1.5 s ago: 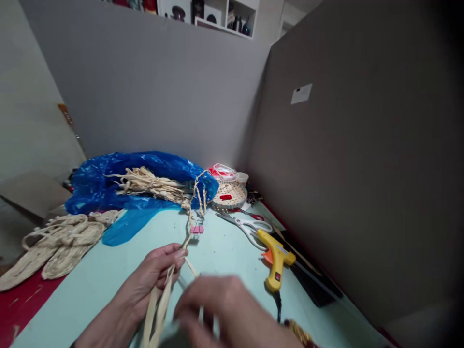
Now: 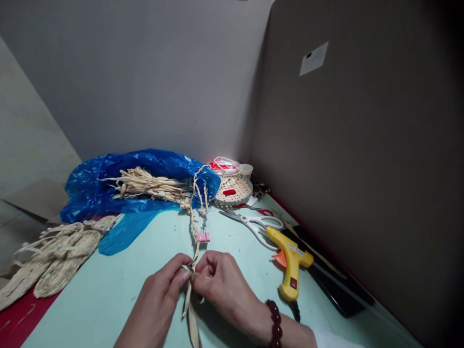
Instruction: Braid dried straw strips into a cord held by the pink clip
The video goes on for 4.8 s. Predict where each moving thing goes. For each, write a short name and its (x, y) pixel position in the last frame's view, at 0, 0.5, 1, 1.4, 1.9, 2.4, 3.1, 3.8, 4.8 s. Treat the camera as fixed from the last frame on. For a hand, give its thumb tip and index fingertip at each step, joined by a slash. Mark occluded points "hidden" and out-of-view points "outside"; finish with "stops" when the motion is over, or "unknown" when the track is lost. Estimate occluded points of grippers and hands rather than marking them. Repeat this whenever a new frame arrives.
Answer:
braided straw cord: (194, 263) (193, 265) (191, 264) (193, 270) (198, 270) (201, 272) (202, 266) stops
left hand: (196, 270)/(195, 275) (196, 280)/(187, 309) (192, 308)/(199, 302) (200, 312)/(204, 308) (205, 278)/(204, 292) (201, 275)/(196, 299) (189, 265)/(188, 255) (203, 280)/(202, 295) (202, 296)/(202, 305)
right hand: (192, 281)/(196, 282) (198, 276)/(197, 285) (191, 278)/(194, 283) (192, 282)/(199, 282) (200, 281)/(199, 288) (209, 280)/(204, 291) (206, 278)/(204, 288) (204, 273)/(203, 277) (204, 272)/(202, 277)

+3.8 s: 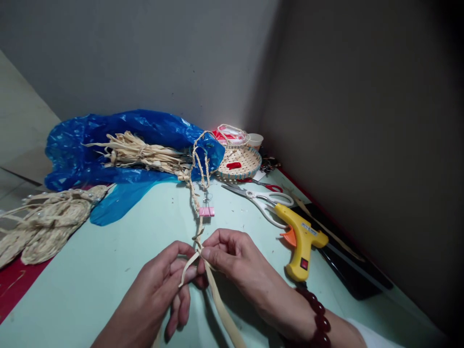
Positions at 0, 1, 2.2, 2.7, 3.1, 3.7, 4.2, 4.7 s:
left hand: (201, 257)/(200, 271) (200, 274)/(200, 282) (204, 252)/(198, 265) (204, 260)/(197, 270) (205, 263)/(203, 266) (205, 260)/(200, 256) (203, 255)/(199, 260) (196, 262)/(195, 268)
right hand: (202, 251)/(202, 255) (202, 250)/(201, 255) (203, 250)/(195, 256) (206, 249)/(195, 249) (210, 247)/(193, 246) (213, 250)/(194, 253) (209, 254)/(196, 262) (203, 257)/(199, 269)

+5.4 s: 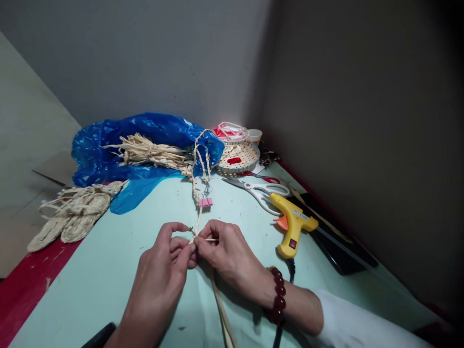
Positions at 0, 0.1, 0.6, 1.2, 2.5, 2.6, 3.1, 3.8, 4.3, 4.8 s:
braided straw cord: (197, 229) (197, 230) (197, 222) (201, 220) (203, 231) (203, 233) (204, 234) (205, 231) (198, 228) (202, 228)
left hand: (199, 245)/(192, 233) (199, 246)/(195, 242) (194, 252)/(201, 253) (200, 236)/(202, 234) (209, 237)/(203, 256) (208, 237)/(203, 258) (211, 241)/(200, 256) (207, 240)/(204, 260) (205, 240)/(201, 246) (205, 243)/(207, 256)
right hand: (197, 238)/(197, 247) (198, 239)/(199, 248) (198, 235)/(199, 243) (200, 233)/(202, 242) (211, 245)/(210, 255) (212, 247)/(210, 257) (212, 251)/(212, 262) (205, 269)/(202, 277) (193, 248)/(193, 252) (203, 239)/(209, 264)

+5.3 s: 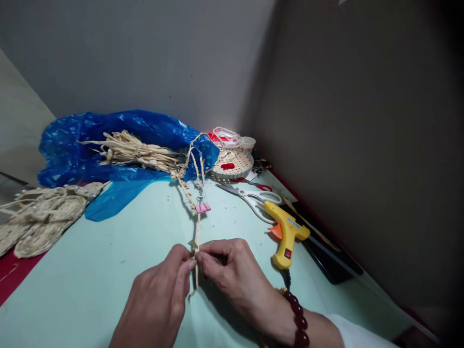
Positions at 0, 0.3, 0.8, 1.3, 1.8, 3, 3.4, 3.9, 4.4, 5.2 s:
left hand: (194, 258)/(188, 280) (200, 257)/(194, 285) (201, 290)/(210, 283) (206, 253)/(205, 261) (207, 272)/(197, 282) (203, 257)/(197, 264) (202, 255)/(193, 257) unknown
right hand: (201, 254)/(202, 278) (201, 255)/(212, 280) (194, 251)/(192, 269) (201, 253)/(195, 277) (203, 266)/(202, 265) (201, 255)/(207, 247) (210, 248)/(206, 248) (209, 254)/(207, 251) (205, 238)/(210, 233) (199, 265)/(194, 273)

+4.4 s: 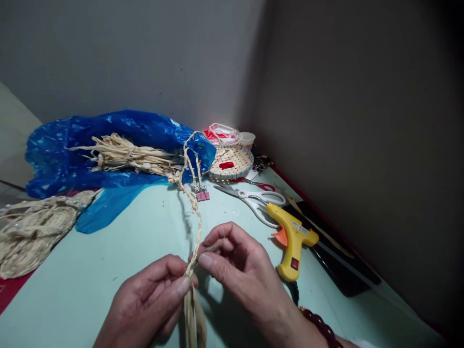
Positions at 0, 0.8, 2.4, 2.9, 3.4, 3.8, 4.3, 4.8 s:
braided straw cord: (192, 261) (190, 251) (176, 216) (159, 214) (157, 209) (156, 204) (174, 204) (183, 202)
yellow hot glue gun: (294, 231) (294, 231) (294, 231) (294, 231) (292, 234) (291, 216) stops
right hand: (197, 260)/(205, 250) (192, 288)/(188, 295) (181, 201)/(183, 212) (239, 312)/(223, 289) (281, 319)/(284, 330) (257, 228)/(248, 234) (199, 187)/(201, 192) (201, 195)/(205, 196)

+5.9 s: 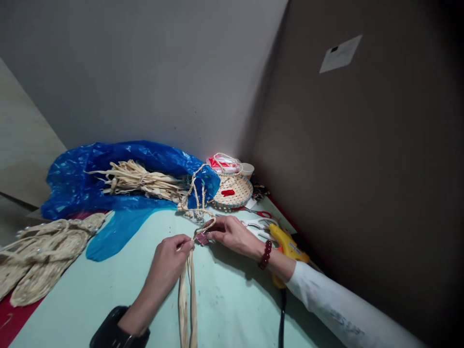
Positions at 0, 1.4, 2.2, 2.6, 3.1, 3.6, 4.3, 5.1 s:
braided straw cord: (194, 238) (192, 244) (201, 259) (199, 256) (199, 257) (201, 256) (204, 257) (207, 259)
left hand: (195, 240)/(194, 251) (195, 243)/(197, 253) (209, 261)/(205, 264) (205, 262)/(200, 258) (199, 262)/(201, 264) (198, 266)/(202, 273) (200, 261)/(200, 263) (209, 259)/(201, 273)
right hand: (205, 237)/(199, 235) (206, 231)/(213, 226) (214, 261)/(212, 265) (208, 269)/(203, 274) (203, 261)/(203, 272) (208, 266)/(204, 273) (208, 263)/(204, 269) (215, 266)/(208, 275)

